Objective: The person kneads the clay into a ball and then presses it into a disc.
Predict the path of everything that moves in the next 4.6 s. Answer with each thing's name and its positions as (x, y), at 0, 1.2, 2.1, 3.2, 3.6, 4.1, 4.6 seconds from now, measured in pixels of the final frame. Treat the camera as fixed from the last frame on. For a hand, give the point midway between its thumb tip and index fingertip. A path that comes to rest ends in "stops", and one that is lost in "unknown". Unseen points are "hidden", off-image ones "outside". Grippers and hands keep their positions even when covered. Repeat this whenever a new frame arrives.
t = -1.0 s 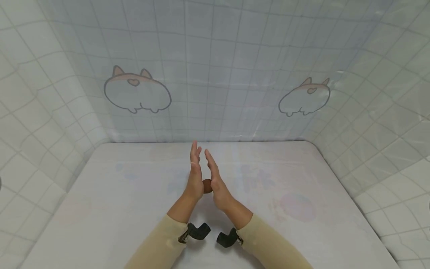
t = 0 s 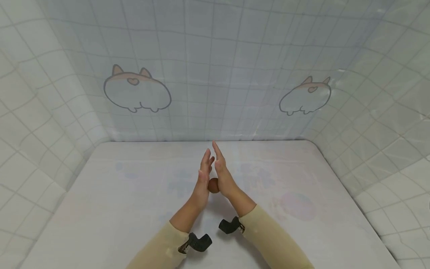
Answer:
left hand: (198, 159) (204, 158) (195, 152) (202, 159) (196, 154) (192, 146) (204, 158)
right hand: (209, 151) (213, 153) (206, 164) (216, 149) (209, 159) (211, 161) (217, 150)

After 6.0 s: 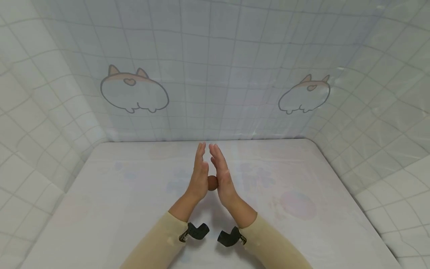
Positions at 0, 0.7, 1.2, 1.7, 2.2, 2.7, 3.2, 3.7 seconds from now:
left hand: (198, 152) (198, 156) (183, 147) (202, 158) (201, 159) (192, 151) (205, 160) (199, 156)
right hand: (215, 157) (213, 149) (203, 164) (212, 154) (211, 153) (205, 167) (215, 156) (212, 151)

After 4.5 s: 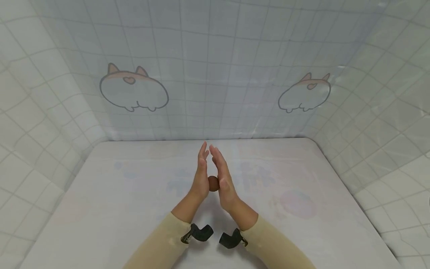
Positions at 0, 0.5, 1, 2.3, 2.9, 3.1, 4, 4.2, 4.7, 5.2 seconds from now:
left hand: (197, 150) (205, 160) (194, 154) (198, 158) (193, 150) (196, 151) (193, 155) (187, 148) (201, 155) (201, 158)
right hand: (213, 162) (211, 151) (205, 162) (208, 155) (206, 163) (209, 161) (205, 160) (202, 166) (211, 157) (212, 150)

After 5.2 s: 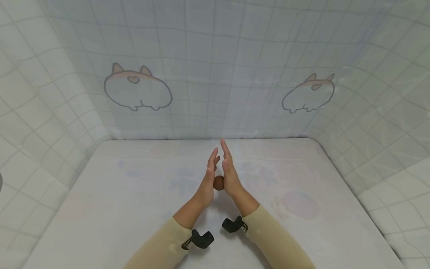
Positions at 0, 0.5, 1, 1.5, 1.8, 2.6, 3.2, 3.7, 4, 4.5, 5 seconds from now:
left hand: (206, 157) (203, 149) (204, 150) (207, 158) (196, 153) (209, 158) (206, 161) (198, 151) (206, 154) (207, 157) (203, 151)
right hand: (217, 150) (211, 159) (221, 154) (218, 145) (209, 151) (220, 156) (216, 156) (213, 163) (220, 154) (218, 146) (213, 158)

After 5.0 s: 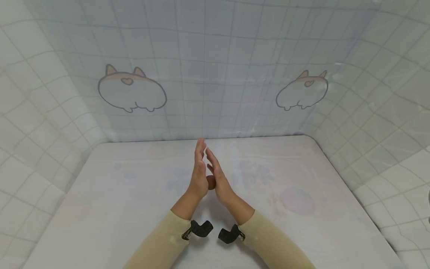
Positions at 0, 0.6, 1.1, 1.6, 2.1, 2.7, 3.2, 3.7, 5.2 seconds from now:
left hand: (195, 150) (204, 159) (193, 157) (178, 147) (200, 157) (195, 154) (195, 151) (203, 159) (197, 158)
right hand: (206, 157) (215, 154) (208, 154) (202, 167) (211, 155) (210, 155) (209, 166) (214, 161) (211, 160)

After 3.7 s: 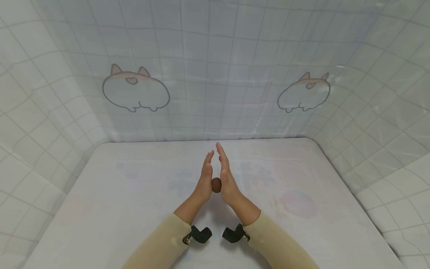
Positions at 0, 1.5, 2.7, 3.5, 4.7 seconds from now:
left hand: (204, 157) (199, 155) (196, 150) (209, 161) (202, 150)
right hand: (215, 158) (213, 157) (208, 166) (219, 147) (214, 157)

